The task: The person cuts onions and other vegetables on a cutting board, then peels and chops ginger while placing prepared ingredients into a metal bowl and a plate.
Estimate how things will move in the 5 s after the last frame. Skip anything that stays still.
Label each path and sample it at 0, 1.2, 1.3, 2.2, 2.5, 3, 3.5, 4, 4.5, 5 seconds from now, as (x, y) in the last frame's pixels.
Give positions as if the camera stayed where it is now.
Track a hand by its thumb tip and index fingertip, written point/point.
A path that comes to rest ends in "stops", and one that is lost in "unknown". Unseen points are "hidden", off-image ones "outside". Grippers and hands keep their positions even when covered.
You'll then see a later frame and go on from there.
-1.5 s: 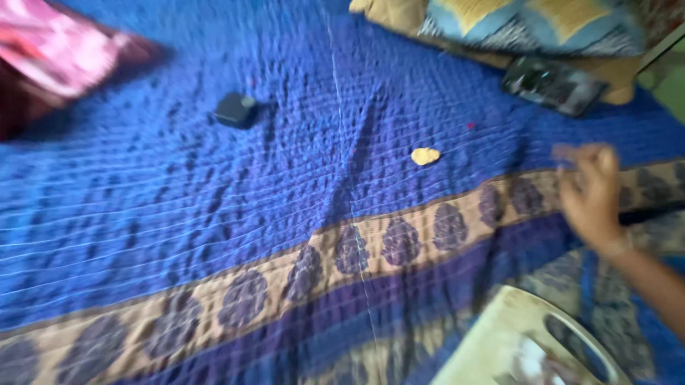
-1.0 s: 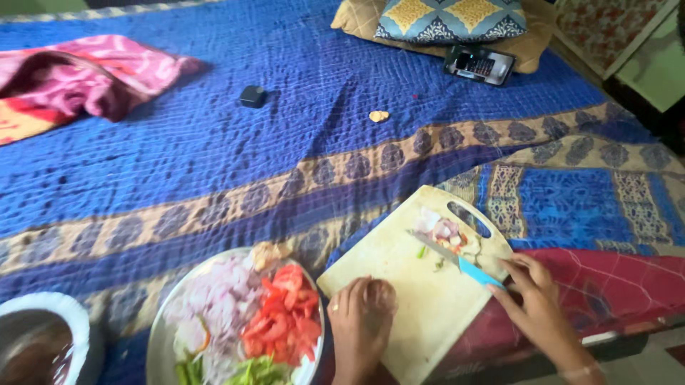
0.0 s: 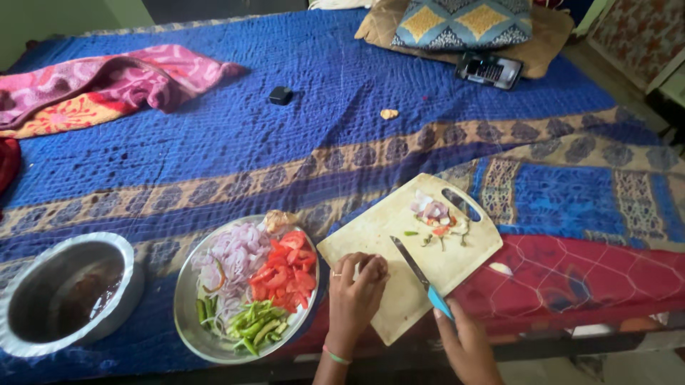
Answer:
knife with blue handle: (424, 281) (414, 316) (421, 317) (461, 312) (452, 303) (445, 291) (521, 276) (521, 262) (526, 272) (526, 272)
small whole red onion: (375, 268) (396, 295) (395, 298) (120, 307) (127, 316) (152, 307) stops
metal bowl with flared rim: (70, 294) (70, 294) (70, 294) (70, 294) (70, 294) outside (12, 343) (368, 306) (394, 328) (394, 328)
left hand: (384, 277)/(377, 256) (386, 311)/(381, 308) (385, 314)/(380, 309) (91, 322)/(92, 319) (101, 334)/(97, 334) outside outside (350, 371)/(353, 364) (354, 372)/(353, 359) (140, 304)/(116, 294)
right hand: (438, 313)/(441, 306) (439, 355)/(437, 333) (436, 358)/(435, 336) (453, 335)/(450, 329) (447, 324)/(446, 318) (456, 316)/(458, 306) (522, 299)/(530, 292) (511, 278)/(521, 259) (382, 337)/(370, 338) (388, 308)/(379, 305)

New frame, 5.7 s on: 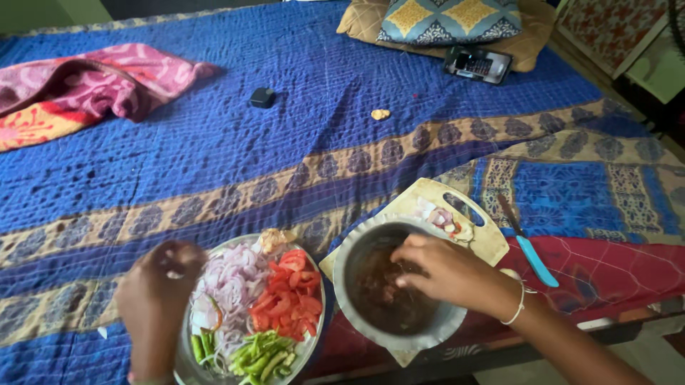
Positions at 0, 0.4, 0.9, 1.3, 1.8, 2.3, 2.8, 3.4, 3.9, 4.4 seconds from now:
small whole red onion: (184, 258) (411, 284) (397, 267) (399, 258) (419, 255) (333, 235) (157, 306) (184, 316) stops
large knob of ginger: (276, 240) (276, 240) (276, 240) (276, 240) (276, 240) (276, 240) (276, 240) (276, 240) (318, 218) (411, 280)
left hand: (203, 258)/(190, 249) (408, 292)/(419, 269) (392, 275)/(392, 254) (383, 258)/(390, 248) (402, 254)/(405, 240) (307, 239)/(312, 234) (132, 317)/(130, 316) (240, 208)/(246, 205) (321, 234)/(312, 223) (400, 268)/(405, 253)
right hand: (400, 285)/(391, 256) (419, 240)/(408, 231) (420, 287)/(400, 254) (414, 274)/(402, 241) (435, 259)/(414, 242) (445, 246)/(432, 214) (424, 255)/(410, 232) (397, 280)/(394, 276) (414, 281)/(400, 259) (438, 264)/(431, 255)

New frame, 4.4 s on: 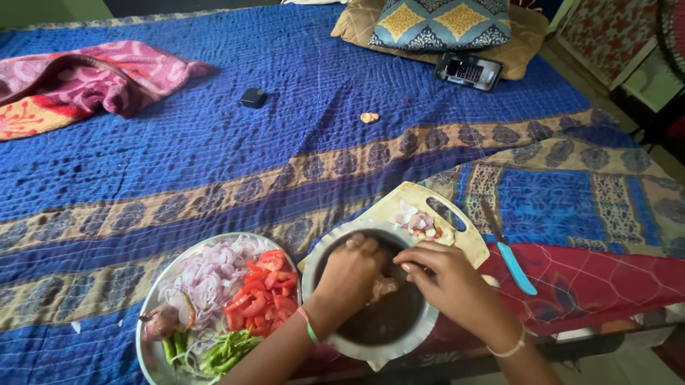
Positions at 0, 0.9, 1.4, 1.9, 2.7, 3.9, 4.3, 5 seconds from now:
large knob of ginger: (382, 284) (367, 276) (361, 280) (364, 279) (363, 270) (354, 240) (357, 249) (343, 237)
left hand: (373, 273)/(377, 258) (346, 264)/(354, 258) (349, 260)/(350, 249) (361, 292)/(360, 256) (343, 278)/(351, 254) (344, 250)/(344, 243) (364, 270)/(358, 235) (349, 254)/(338, 240)
right hand: (406, 268)/(400, 259) (400, 280)/(386, 271) (380, 271)/(368, 263) (388, 282)/(387, 267) (389, 264)/(390, 258) (366, 289)/(378, 266) (385, 275)/(384, 276) (380, 277)/(381, 273)

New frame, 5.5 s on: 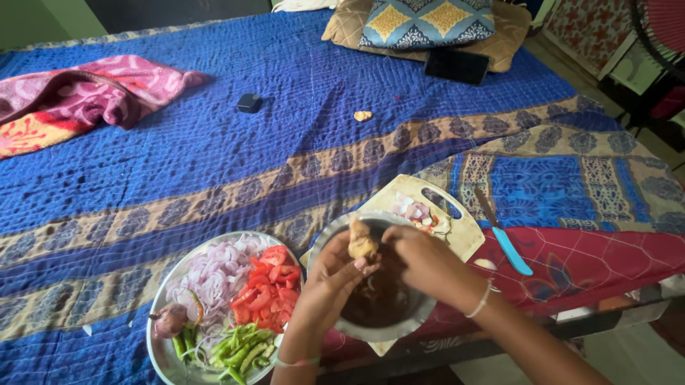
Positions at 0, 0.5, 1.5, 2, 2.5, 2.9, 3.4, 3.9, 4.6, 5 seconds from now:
knife with blue handle: (500, 232) (500, 232) (436, 271) (401, 275) (401, 283) (404, 281) (406, 285) (395, 282) (387, 279) (387, 292)
large knob of ginger: (361, 242) (354, 250) (367, 259) (369, 266) (372, 273) (376, 271) (377, 272) (373, 273) (362, 270) (360, 274)
left hand: (362, 259)/(364, 232) (345, 245)/(359, 237) (364, 235)/(372, 240) (363, 232)/(376, 234) (376, 231)/(387, 238) (372, 234)/(386, 238) (382, 240)/(394, 239) (376, 239)/(390, 239) (345, 231)/(362, 238) (354, 234)/(366, 241)
right hand: (393, 273)/(386, 247) (444, 250)/(439, 245) (452, 295)/(444, 285) (412, 297)/(412, 309) (411, 305)/(411, 319) (412, 302)/(413, 315) (411, 306)/(408, 319) (402, 310)/(401, 325) (395, 300)/(398, 318) (394, 320)/(395, 333)

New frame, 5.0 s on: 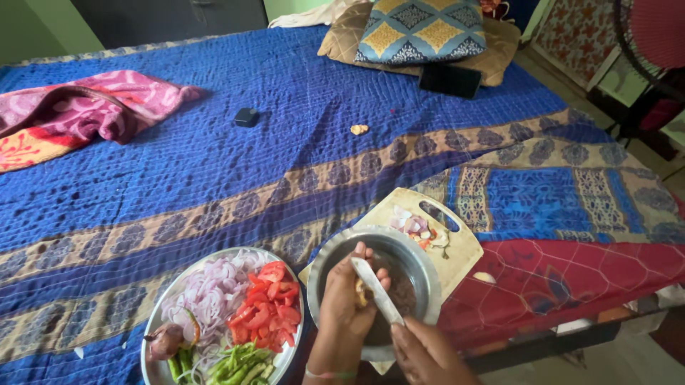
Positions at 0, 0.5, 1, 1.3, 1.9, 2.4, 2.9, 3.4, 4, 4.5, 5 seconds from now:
knife with blue handle: (390, 308) (391, 303) (390, 297) (411, 268) (393, 256) (382, 268) (386, 298) (375, 276) (376, 270) (377, 275) (375, 283)
large knob of ginger: (362, 290) (372, 295) (362, 280) (364, 269) (369, 281) (372, 289) (378, 276) (365, 270) (369, 267) (370, 268) (355, 259)
left hand: (355, 250)/(368, 257) (368, 253)/(378, 263) (350, 245)/(362, 251) (346, 243)/(359, 244) (362, 256)/(379, 236) (361, 255)/(377, 246) (366, 260)/(384, 246) (347, 243)/(373, 242) (361, 244)/(376, 240) (360, 247)/(376, 241) (332, 238)/(342, 236)
right hand: (397, 336)/(398, 350) (402, 332)/(403, 349) (400, 321)/(396, 335) (412, 292)/(407, 290) (403, 272)/(415, 283) (376, 322)/(389, 270) (376, 321)/(395, 308) (369, 302)/(390, 285) (368, 300)/(391, 278) (368, 300)/(391, 280) (376, 297)/(399, 296)

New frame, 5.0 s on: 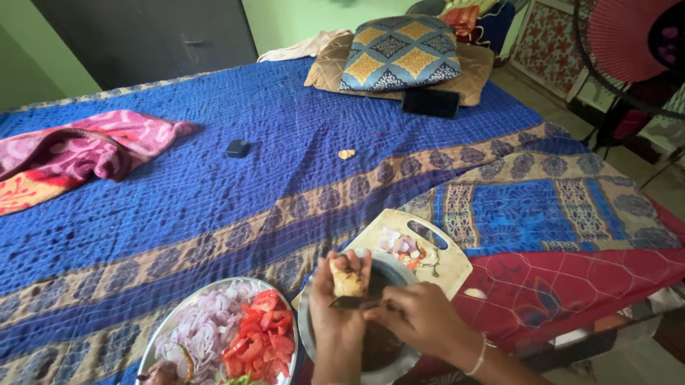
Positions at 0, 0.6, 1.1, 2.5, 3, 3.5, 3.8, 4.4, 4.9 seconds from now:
knife with blue handle: (366, 304) (388, 273) (370, 271) (365, 283) (362, 280) (359, 279) (360, 288) (359, 284) (356, 276)
large knob of ginger: (347, 280) (343, 285) (360, 292) (358, 276) (353, 269) (348, 272) (349, 270) (354, 268) (353, 278)
left hand: (322, 261)/(333, 258) (326, 258)/(335, 257) (357, 257)/(368, 256) (329, 264)/(361, 258) (317, 259)/(358, 255) (304, 262)/(351, 256) (301, 264)/(351, 257) (295, 264)/(355, 256) (299, 270)/(345, 257)
right hand: (368, 318)/(391, 315) (371, 307)/(367, 265) (352, 325)/(358, 265) (349, 309)/(360, 280) (348, 300)/(367, 267) (351, 300)/(362, 271) (350, 302)/(367, 279) (348, 299)/(363, 282) (350, 296)/(363, 267)

